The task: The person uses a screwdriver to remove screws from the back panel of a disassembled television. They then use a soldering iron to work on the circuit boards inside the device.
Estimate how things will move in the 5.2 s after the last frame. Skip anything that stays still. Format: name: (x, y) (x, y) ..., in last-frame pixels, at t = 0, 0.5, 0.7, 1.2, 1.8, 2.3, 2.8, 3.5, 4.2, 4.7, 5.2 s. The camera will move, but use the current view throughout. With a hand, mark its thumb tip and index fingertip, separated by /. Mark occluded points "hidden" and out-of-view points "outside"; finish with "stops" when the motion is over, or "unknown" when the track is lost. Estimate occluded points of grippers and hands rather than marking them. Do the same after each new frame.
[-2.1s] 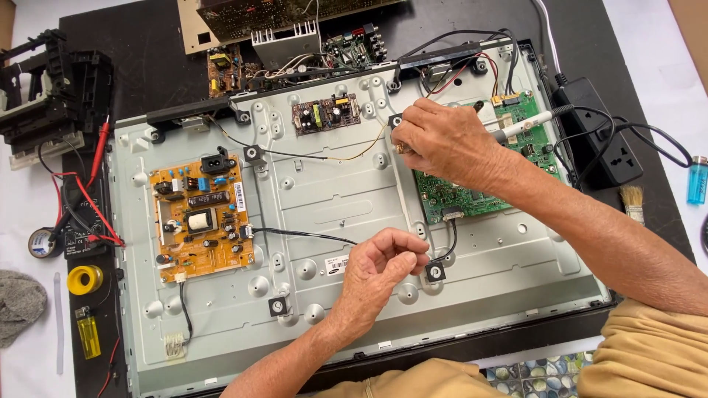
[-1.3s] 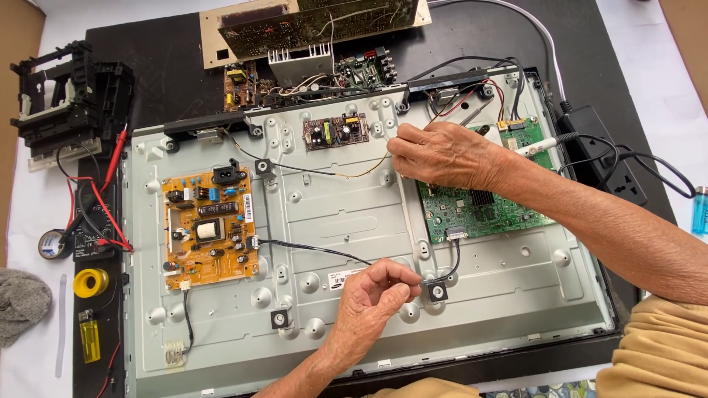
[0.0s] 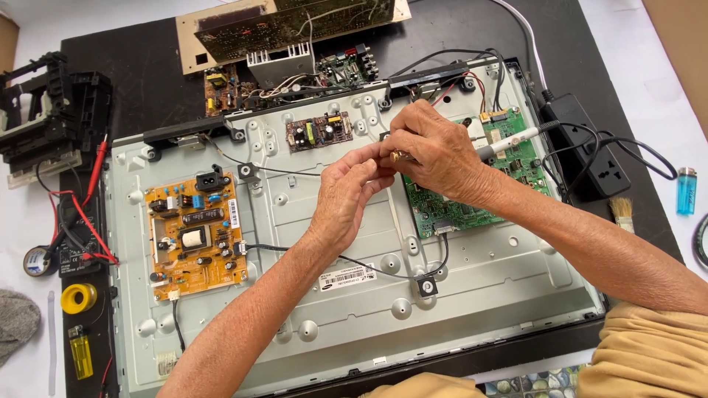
small screwdriver with gold cap: (398, 157) (404, 152) (400, 157) (402, 159) (396, 159) (401, 154) (393, 162) (397, 160) (399, 158) (399, 158) (418, 152)
thin yellow and black wire: (315, 174) (315, 174) (315, 174) (315, 174) (315, 174) (315, 174) (315, 174) (315, 174) (315, 174) (379, 153) (360, 161)
left hand: (373, 161)/(388, 145) (381, 170)/(393, 146) (380, 172)/(393, 147) (377, 176)/(386, 152) (377, 175)/(384, 153) (370, 177)/(371, 151) (377, 189)/(388, 163) (379, 189)/(387, 164) (379, 190)/(387, 164) (376, 184)/(380, 167) (378, 180)/(378, 172)
right hand: (384, 151)/(389, 151) (394, 156)/(402, 155) (392, 155)/(402, 156) (393, 154)/(403, 156) (400, 153)/(406, 156) (406, 144)/(409, 153) (400, 155)/(404, 157) (402, 155)/(401, 154) (401, 155)/(401, 154) (401, 156)/(400, 155) (410, 146)/(409, 146)

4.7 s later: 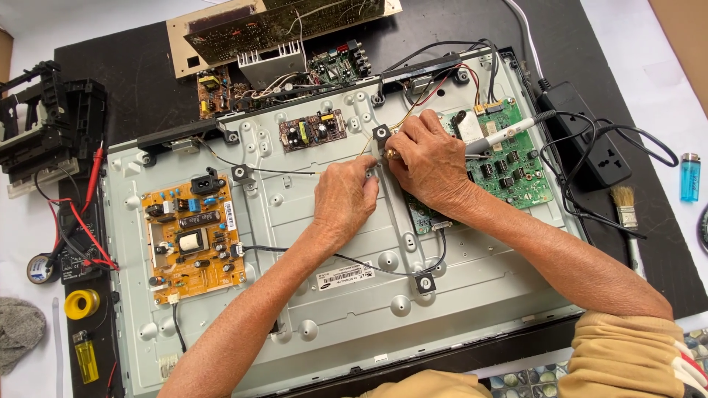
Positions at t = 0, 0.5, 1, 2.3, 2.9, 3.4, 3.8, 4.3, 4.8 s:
small screwdriver with gold cap: (392, 154) (409, 148) (426, 150) (387, 146) (392, 161) (388, 167) (386, 172) (400, 167) (402, 163)
thin yellow and black wire: (363, 150) (346, 159) (352, 165) (327, 168) (329, 168) (324, 170) (304, 176) (273, 188) (348, 196)
left hand: (370, 181)/(373, 163) (373, 177)/(372, 168) (377, 180)/(373, 167) (373, 147)/(373, 150) (373, 163)/(383, 155) (369, 174)/(378, 155) (372, 167)/(381, 157) (378, 163)/(378, 157) (380, 166)/(379, 161)
right hand: (393, 152)/(393, 151) (402, 141)/(400, 142) (412, 142)/(408, 141) (370, 149)/(376, 143) (385, 148)/(392, 149) (378, 155)/(393, 158) (383, 156)/(399, 161) (380, 164)/(385, 161) (377, 165)/(386, 161)

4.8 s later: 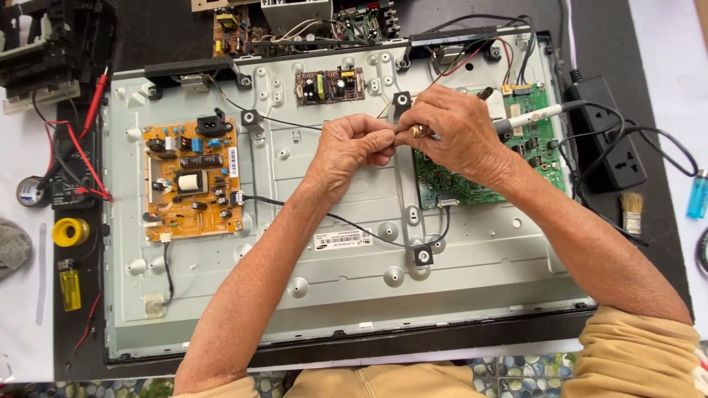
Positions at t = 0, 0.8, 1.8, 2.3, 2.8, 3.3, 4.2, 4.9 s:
small screwdriver with gold cap: (418, 132) (430, 122) (479, 124) (468, 126) (466, 127) (465, 123) (469, 128) (464, 133)
thin yellow and black wire: (382, 114) (410, 110) (324, 130) (322, 130) stops
left hand: (395, 132)/(394, 128) (405, 121)/(409, 118) (398, 126)/(399, 124) (398, 124)/(398, 124) (396, 122)/(391, 125) stops
right hand: (392, 130)/(402, 127) (424, 120)/(415, 114) (454, 126)/(452, 122) (445, 126)/(442, 119) (441, 127)/(441, 122) (443, 118)/(438, 119) (449, 125)/(445, 123) (443, 130)/(440, 127)

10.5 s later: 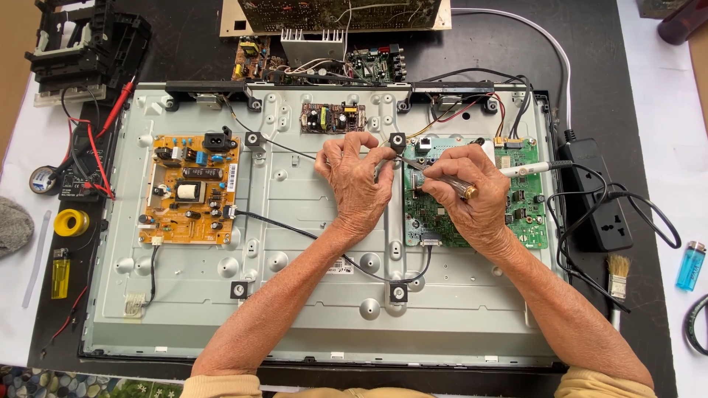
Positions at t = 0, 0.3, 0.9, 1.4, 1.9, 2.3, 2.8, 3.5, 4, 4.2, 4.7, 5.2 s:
small screwdriver with gold cap: (448, 181) (449, 181) (451, 176) (450, 174) (451, 167) (449, 168) (448, 168) (449, 169) (453, 165) (455, 165) (462, 169) (454, 171)
right hand: (426, 177)/(430, 170) (427, 176)/(430, 169) (436, 169)/(432, 164) (433, 165)/(432, 162) (433, 159)/(433, 158) (432, 158)/(432, 157) (428, 159)/(430, 157) (430, 160)/(433, 157) (437, 156)/(436, 156) (438, 157)/(438, 156) (444, 160)/(443, 159) (434, 162)/(436, 161)

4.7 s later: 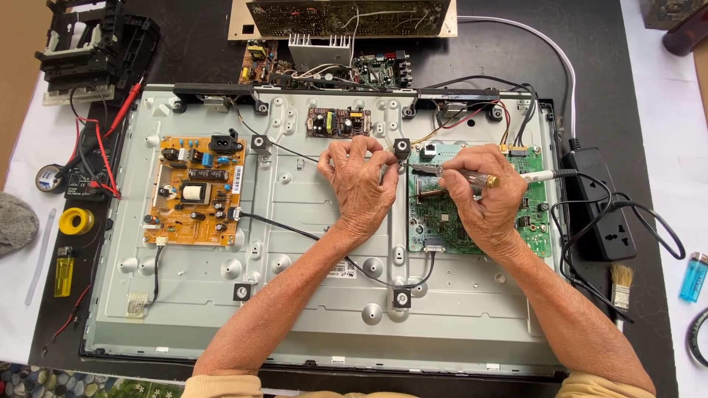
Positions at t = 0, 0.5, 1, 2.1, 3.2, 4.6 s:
small screwdriver with gold cap: (467, 176) (459, 177) (462, 176) (456, 178) (448, 148) (442, 126)
right hand: (449, 167)/(448, 166) (439, 168)/(441, 167) (442, 166)/(444, 165) (436, 169)/(439, 165) (434, 154)/(434, 143) (424, 126)/(443, 102)

